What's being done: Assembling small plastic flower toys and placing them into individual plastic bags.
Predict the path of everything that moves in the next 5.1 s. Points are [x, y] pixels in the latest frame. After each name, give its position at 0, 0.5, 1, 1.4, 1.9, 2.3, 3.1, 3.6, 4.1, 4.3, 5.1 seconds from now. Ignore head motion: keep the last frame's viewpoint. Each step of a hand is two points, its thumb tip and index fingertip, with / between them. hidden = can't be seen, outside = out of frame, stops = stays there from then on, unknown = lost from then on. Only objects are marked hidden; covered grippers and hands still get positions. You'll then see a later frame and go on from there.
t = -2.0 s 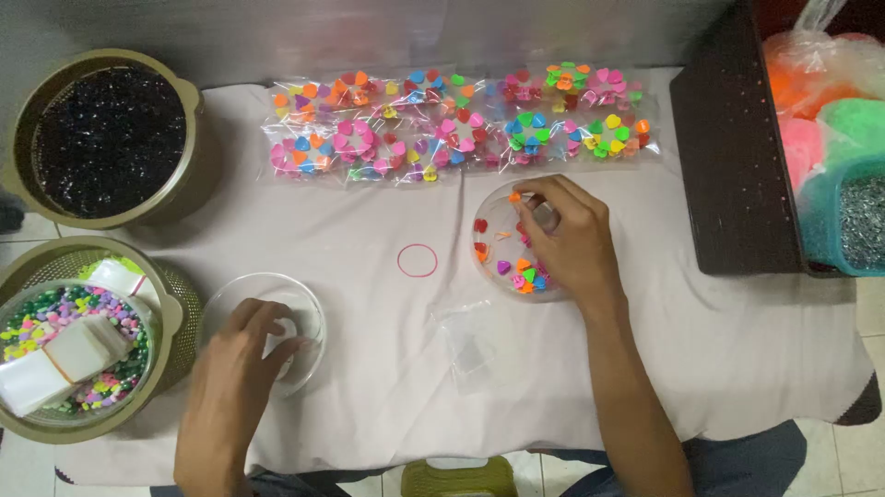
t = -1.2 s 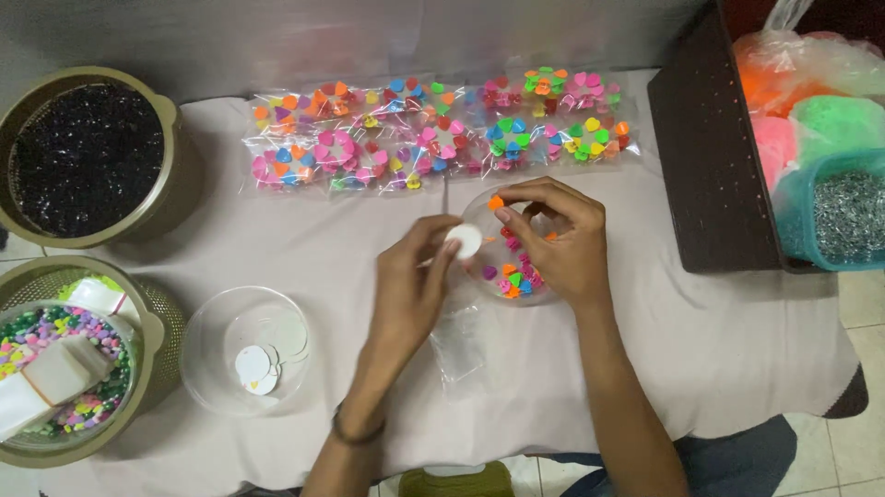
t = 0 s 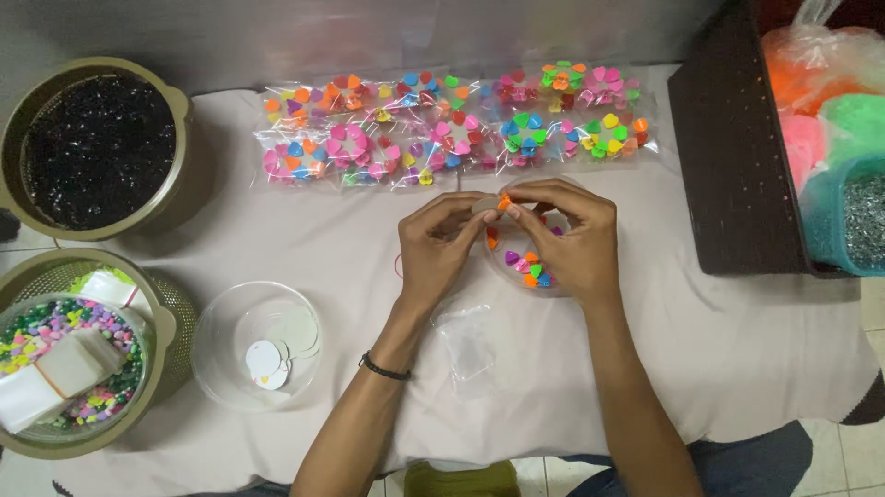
orange heart-shaped clip: [503, 203] [495, 206] [500, 212] [490, 210] [490, 212] [502, 213] [496, 219] [480, 217] [470, 220] [476, 216] [483, 205]
orange heart-shaped clip: [492, 242] [492, 242] [502, 226] [509, 214] [519, 198] [520, 193] [510, 201] [494, 203] [488, 216] [490, 221] [488, 226]
orange heart-shaped clip: [531, 258] [531, 258] [531, 258] [531, 258] [531, 258] [531, 258] [531, 258] [521, 259] [526, 193] [528, 193] [516, 196]
left hand: [495, 213]/[488, 205] [477, 204]/[464, 183] [484, 208]/[483, 201] [474, 202]/[467, 182] [475, 206]/[468, 187] [489, 213]/[480, 186] [484, 208]/[485, 188] [471, 202]/[479, 176] [486, 211]/[483, 198] [494, 218]/[473, 182] [490, 212]/[490, 188]
right hand: [506, 204]/[505, 196] [497, 249]/[488, 234] [502, 256]/[489, 250] [494, 258]/[493, 251] [525, 201]/[526, 194] [518, 200]/[532, 197] [514, 208]/[520, 196] [531, 262]/[530, 261] [536, 191]/[525, 180] [522, 201]/[523, 179] [518, 199]/[522, 195]

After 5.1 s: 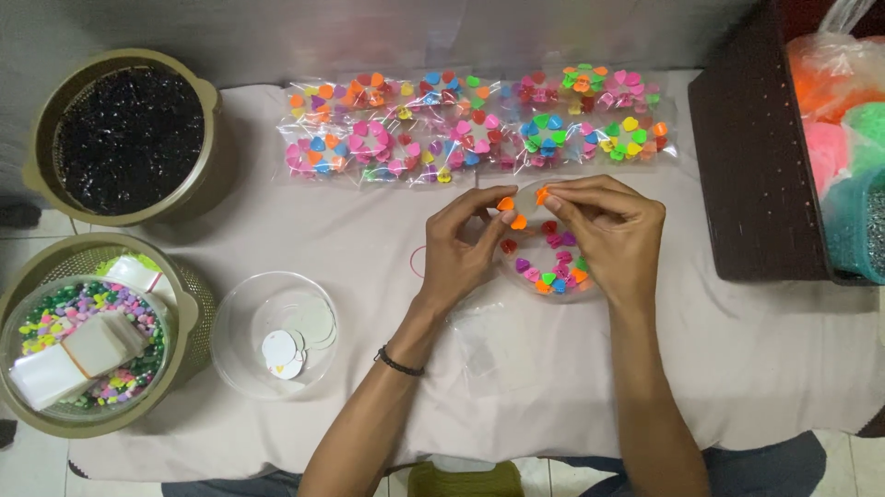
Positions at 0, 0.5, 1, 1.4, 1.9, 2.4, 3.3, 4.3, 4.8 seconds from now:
white round disc: [524, 204] [523, 203] [514, 196] [516, 197] [510, 193] [506, 191] [514, 198] [512, 199] [501, 191]
orange heart-shaped clip: [506, 204] [508, 203] [497, 199] [500, 197] [492, 194] [491, 197] [496, 206] [497, 209] [485, 197]
orange heart-shaped clip: [542, 195] [537, 198] [529, 189] [531, 190] [525, 184] [521, 180] [522, 184] [516, 181] [511, 174]
red heart-shaped clip: [549, 226] [549, 226] [549, 226] [549, 226] [549, 226] [546, 216] [541, 195] [532, 193] [522, 191]
left hand: [513, 211]/[514, 187] [514, 212]/[515, 185] [508, 205]/[496, 181] [511, 208]/[500, 180] [504, 203]/[494, 174] [507, 205]/[489, 179] [514, 212]/[509, 176] [517, 216]/[504, 173] [502, 201]/[495, 161]
right hand: [541, 199]/[546, 195] [538, 202]/[540, 196] [528, 213]/[546, 178] [521, 219]/[551, 188] [548, 203]/[547, 212] [555, 221]/[550, 211] [540, 203]/[542, 184] [525, 215]/[536, 186] [523, 231]/[512, 221]

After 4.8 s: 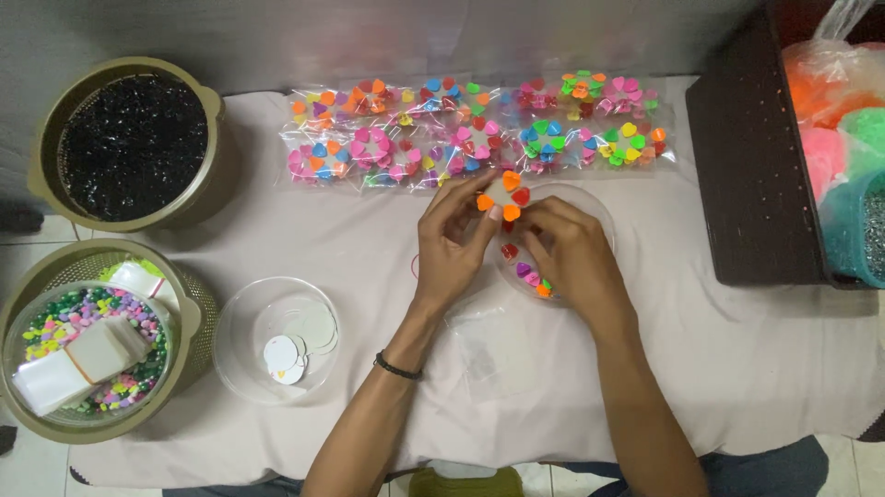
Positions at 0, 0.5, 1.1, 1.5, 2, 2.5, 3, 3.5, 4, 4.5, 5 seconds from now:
white round disc: [501, 196] [508, 199] [509, 211] [509, 214] [513, 217] [518, 227] [519, 228] [521, 217] [518, 210] [496, 204] [505, 208]
orange heart-shaped clip: [485, 202] [492, 200] [516, 224] [516, 227] [516, 228] [525, 242] [524, 243] [531, 235] [513, 228] [484, 208] [491, 216]
orange heart-shaped clip: [510, 213] [511, 216] [506, 194] [510, 200] [513, 204] [526, 220] [526, 221] [534, 202] [531, 205] [512, 205] [522, 208]
orange heart-shaped clip: [510, 179] [523, 189] [487, 210] [488, 213] [489, 216] [498, 227] [500, 226] [508, 216] [503, 203] [487, 191] [498, 191]
red heart-shaped clip: [521, 196] [526, 207] hidden hidden hidden hidden hidden hidden [501, 214] [474, 204] [487, 204]
red heart-shaped clip: [507, 226] [524, 216] [545, 203] [529, 210] [528, 216] hidden hidden hidden [530, 224] [501, 220] [508, 221]
red heart-shaped clip: [509, 251] [509, 251] [509, 251] [509, 251] [509, 251] [509, 251] [509, 251] [509, 251] [509, 251] [509, 255] [543, 202]
left hand: [502, 206]/[494, 166] [503, 206]/[497, 183] [503, 206]/[499, 186] [508, 209]/[506, 191] [509, 211]/[509, 196] [520, 224]/[525, 213] [518, 221]/[526, 209] [527, 230]/[510, 178] [514, 217]/[501, 189] [487, 198]/[473, 169] [510, 218]/[494, 178]
right hand: [523, 235]/[512, 226] [519, 246]/[514, 238] [548, 196]/[539, 184] [525, 216]/[529, 197] [520, 220]/[520, 200] [525, 210]/[523, 204] [524, 211]/[525, 212] [531, 202]/[536, 200] [532, 203]/[535, 205] [512, 262]/[505, 252] [546, 207]/[545, 198]

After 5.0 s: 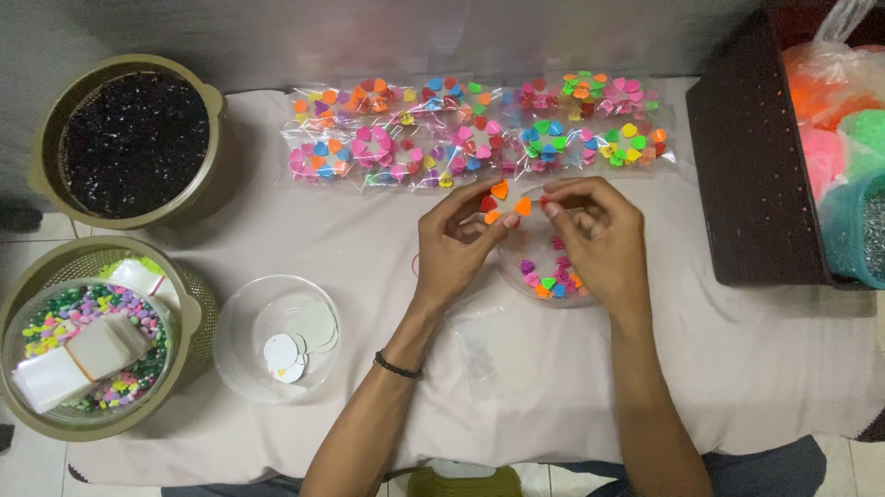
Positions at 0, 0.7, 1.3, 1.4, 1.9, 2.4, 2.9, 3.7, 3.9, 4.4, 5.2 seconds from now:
white round disc: [506, 207] [518, 219] [515, 218] [515, 216] [514, 211] [523, 219] [544, 207] [549, 209] [538, 216] [543, 214] [534, 214]
orange heart-shaped clip: [492, 215] [504, 228] [501, 227] [501, 225] [499, 221] [511, 229] [534, 223] [533, 205] [520, 213] [530, 227] [524, 228]
orange heart-shaped clip: [523, 207] [533, 226] [530, 221] [531, 216] [531, 215] [536, 224] [563, 206] [565, 205] [552, 207] [561, 213] [545, 200]
orange heart-shaped clip: [499, 191] [518, 206] [514, 203] [512, 199] [508, 196] [522, 204] [534, 193] [533, 198] [533, 200] [535, 199] [514, 212]
red heart-shaped clip: [488, 203] [503, 216] [500, 214] [498, 211] [497, 208] [508, 215] [524, 209] [548, 197] [531, 205] [523, 215] [517, 215]
red heart-shaped clip: [509, 221] [519, 234] hidden hidden hidden hidden hidden [534, 220] [523, 229] hidden hidden
red heart-shaped clip: [545, 202] [535, 209] [529, 207] [527, 203] [525, 199] [538, 204] [555, 193] [569, 222] [559, 229] [555, 203] [529, 202]
left hand: [511, 217]/[495, 178] [531, 232]/[518, 191] [525, 228]/[515, 188] [525, 225]/[513, 184] [522, 224]/[507, 181] [532, 235]/[524, 190] [525, 227]/[519, 185] [527, 239]/[530, 218] [530, 246]/[525, 199] [531, 244]/[535, 196] [533, 245]/[523, 191]
right hand: [547, 206]/[546, 198] [534, 214]/[536, 211] [528, 217]/[527, 202] [527, 219]/[530, 196] [527, 215]/[542, 190] [530, 209]/[540, 187] [544, 201]/[553, 176] [544, 208]/[558, 163] [533, 212]/[553, 165] [538, 208]/[555, 163] [531, 207]/[540, 180]

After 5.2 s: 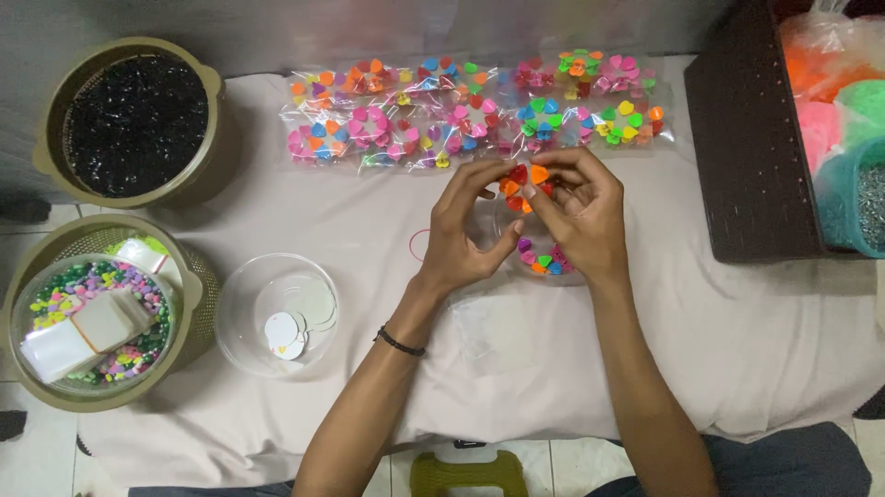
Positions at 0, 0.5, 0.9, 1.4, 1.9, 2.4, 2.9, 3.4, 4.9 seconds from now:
white round disc: [527, 188] [520, 188] [525, 185] [527, 184] [539, 181] [544, 178] [542, 175] [538, 180] [549, 177]
orange heart-shaped clip: [517, 203] [509, 202] [509, 189] [513, 197] [524, 193] [528, 191] [523, 178] [523, 196] [531, 180]
orange heart-shaped clip: [538, 174] [531, 174] [532, 168] [542, 189] [556, 173] [560, 185] [552, 161] [555, 183] [557, 162]
orange heart-shaped clip: [507, 186] [505, 187] [514, 178] [525, 167] [523, 174] [544, 162] [537, 164] [531, 166] hidden
red heart-shaped clip: [510, 189] [505, 191] [514, 175] [510, 181] [523, 184] [527, 174] [532, 164] [519, 182] [538, 166]
red heart-shaped clip: hidden hidden [518, 200] hidden hidden hidden [530, 191] hidden [539, 193]
red heart-shaped clip: [520, 173] [515, 174] [543, 182] [542, 173] [540, 166] [559, 168] [560, 175] [550, 167] [567, 178]
small clear plastic bag: [487, 329] [487, 329] [487, 329] [487, 329] [487, 329] [487, 329] [487, 329] [487, 329] [471, 259]
left hand: [526, 219]/[515, 163] [518, 215]/[514, 156] [504, 219]/[517, 160] [523, 211]/[519, 158] [536, 219]/[520, 172] [521, 212]/[510, 167] [523, 218]/[511, 158] [528, 225]/[515, 152] [471, 266]/[471, 224]
right hand: [524, 182]/[533, 155] [516, 186]/[527, 159] [526, 182]/[527, 148] [525, 181]/[523, 150] [535, 180]/[553, 129] [541, 177]/[559, 130] [540, 173]/[559, 129] [535, 180]/[554, 135] [549, 173]/[561, 135]

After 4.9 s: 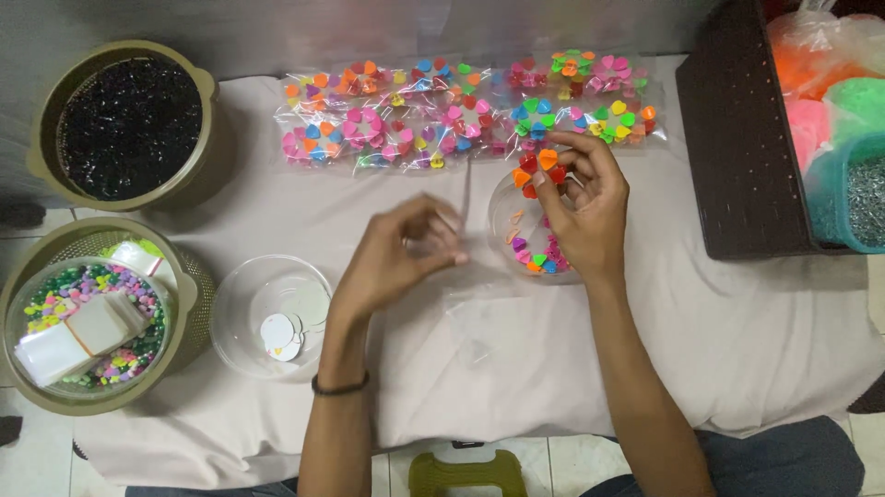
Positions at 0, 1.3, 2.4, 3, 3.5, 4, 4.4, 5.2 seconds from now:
white round disc: [539, 174] [512, 184] [522, 177] [519, 176] [531, 171] [505, 184] [516, 177] [518, 184]
orange heart-shaped clip: [521, 177] [499, 175] [506, 185] [501, 171] [512, 171] [488, 180] [498, 175] [499, 183]
orange heart-shaped clip: [548, 159] [511, 188] [516, 165] [533, 179] [549, 173] [519, 185] [529, 175] [532, 182]
red heart-shaped clip: [528, 163] [495, 183] [506, 174] [518, 174] [533, 170] [498, 180] [510, 167] [513, 177]
red heart-shaped clip: [530, 189] hidden hidden [511, 187] [521, 182] [492, 191] [503, 188] [505, 194]
red heart-shaped clip: [557, 174] [527, 192] [537, 179] hidden hidden hidden hidden hidden
small clear plastic bag: [463, 255] [461, 200] [457, 187] [455, 192] [456, 185] [460, 197] stops
left hand: [463, 263]/[463, 221] [486, 194]/[463, 170] [472, 183]/[461, 157] [464, 184]/[443, 147] [465, 179]/[454, 154] [478, 193]/[460, 156] [464, 181]/[460, 150] [481, 198]/[453, 145]
right hand: [539, 169]/[551, 132] [507, 183]/[510, 172] [524, 172]/[519, 160] [517, 177]/[517, 159] [531, 173]/[530, 155] [502, 188]/[505, 173] [512, 175]/[516, 158] [522, 181]/[523, 169]

